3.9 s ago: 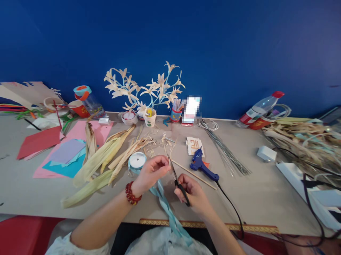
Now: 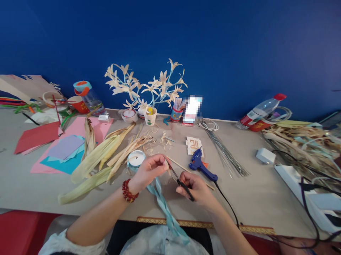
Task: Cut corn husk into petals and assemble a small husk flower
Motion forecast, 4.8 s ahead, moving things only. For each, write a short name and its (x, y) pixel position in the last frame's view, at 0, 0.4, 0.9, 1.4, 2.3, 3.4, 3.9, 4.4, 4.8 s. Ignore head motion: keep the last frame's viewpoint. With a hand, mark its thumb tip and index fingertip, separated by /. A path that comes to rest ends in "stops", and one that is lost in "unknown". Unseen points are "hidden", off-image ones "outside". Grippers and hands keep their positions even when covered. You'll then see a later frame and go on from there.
black-handled scissors: (180, 183) (186, 165) (184, 164) (182, 167) (176, 181) (178, 182) (180, 183) stops
small corn husk petal: (168, 167) (173, 173) (172, 169) (168, 165) (167, 161) (166, 161) (166, 162) stops
left hand: (169, 166)/(165, 169) (172, 175)/(170, 176) (171, 167)/(168, 168) (169, 162)/(168, 166) (166, 160)/(166, 162) (165, 161)/(164, 164) (166, 163)/(163, 165) (166, 164)/(163, 166) (167, 163)/(166, 169)
right hand: (175, 190)/(185, 188) (175, 175)/(183, 168) (174, 173)/(182, 165) (172, 172)/(179, 171) (172, 186)/(177, 184) (174, 189)/(184, 187) (175, 190)/(186, 189) (176, 189)/(189, 188) (180, 190)/(186, 187)

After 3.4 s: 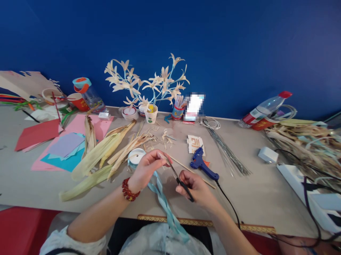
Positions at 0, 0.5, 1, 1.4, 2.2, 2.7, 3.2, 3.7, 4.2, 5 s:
small corn husk petal: (167, 160) (167, 161) (167, 162) (167, 164) (167, 165) (172, 168) (169, 172) (172, 163) (170, 165) (170, 159)
left hand: (167, 160)/(165, 162) (167, 161)/(164, 164) (167, 162)/(164, 165) (168, 162)/(167, 167) (168, 161)/(166, 165) (172, 166)/(170, 170) (172, 170)/(172, 173) (171, 163)/(169, 170) (166, 163)/(167, 169) (163, 157)/(167, 160)
right hand: (175, 188)/(185, 186) (177, 189)/(187, 187) (177, 188)/(190, 187) (181, 189)/(187, 186) (178, 185)/(188, 182) (183, 180)/(181, 173) (173, 167)/(172, 169) (176, 161)/(175, 165) (174, 163)/(174, 166) (178, 158)/(178, 162)

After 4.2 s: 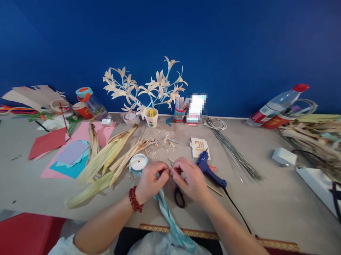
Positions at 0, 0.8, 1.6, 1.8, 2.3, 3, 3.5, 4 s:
left hand: (167, 169)/(168, 176) (163, 164)/(167, 166) (167, 168)/(169, 172) (165, 165)/(167, 169) (165, 166)/(167, 168) (168, 168)/(169, 172) stops

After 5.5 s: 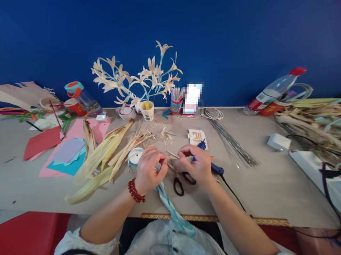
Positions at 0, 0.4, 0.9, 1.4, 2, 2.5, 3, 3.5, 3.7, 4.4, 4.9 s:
right hand: (180, 155)/(179, 157) (178, 157)/(177, 159) (178, 156)/(177, 159) (181, 154)/(180, 156) (177, 158)/(176, 156) (179, 157)/(178, 157) (181, 155)/(180, 156) (184, 152)/(183, 153) (177, 160)/(172, 152) (174, 154)/(176, 159) (177, 160)/(172, 160)

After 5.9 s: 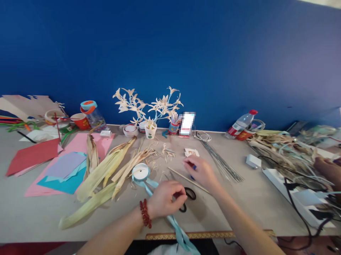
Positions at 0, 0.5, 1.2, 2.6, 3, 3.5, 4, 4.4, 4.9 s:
light blue ribbon: (173, 222) (173, 222) (173, 222) (173, 222) (173, 222) (173, 222) (173, 222) (173, 222) (177, 202)
left hand: (184, 196)/(183, 200) (167, 165)/(167, 170) (173, 147)/(174, 148) unknown
right hand: (186, 161)/(184, 163) (188, 190)/(184, 192) (191, 191)/(188, 194) (189, 191)/(186, 194) (190, 190)/(187, 194) (190, 190)/(187, 194) (191, 192)/(187, 194) (189, 196)/(186, 198) (172, 193)/(167, 192)

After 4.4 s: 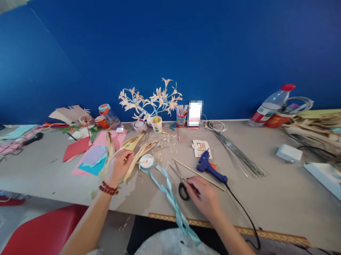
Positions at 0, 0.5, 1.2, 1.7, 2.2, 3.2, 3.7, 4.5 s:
light blue ribbon: (173, 200) (176, 190) (174, 190) (176, 191) (180, 193) stops
pale tapered corn husk piece: (128, 157) (128, 157) (128, 157) (129, 159) (127, 160) (171, 160) stops
left hand: (132, 156)/(134, 155) (142, 164)/(144, 164) (128, 167)/(130, 167) (130, 160)/(130, 160) (127, 158)/(127, 162) (167, 168)/(168, 172) stops
right hand: (186, 186)/(184, 187) (172, 182)/(168, 181) (167, 171)/(166, 172) (167, 171)/(166, 173) (168, 171)/(166, 173) (171, 166)/(175, 170) (170, 169)/(175, 172) (171, 171)/(176, 173)

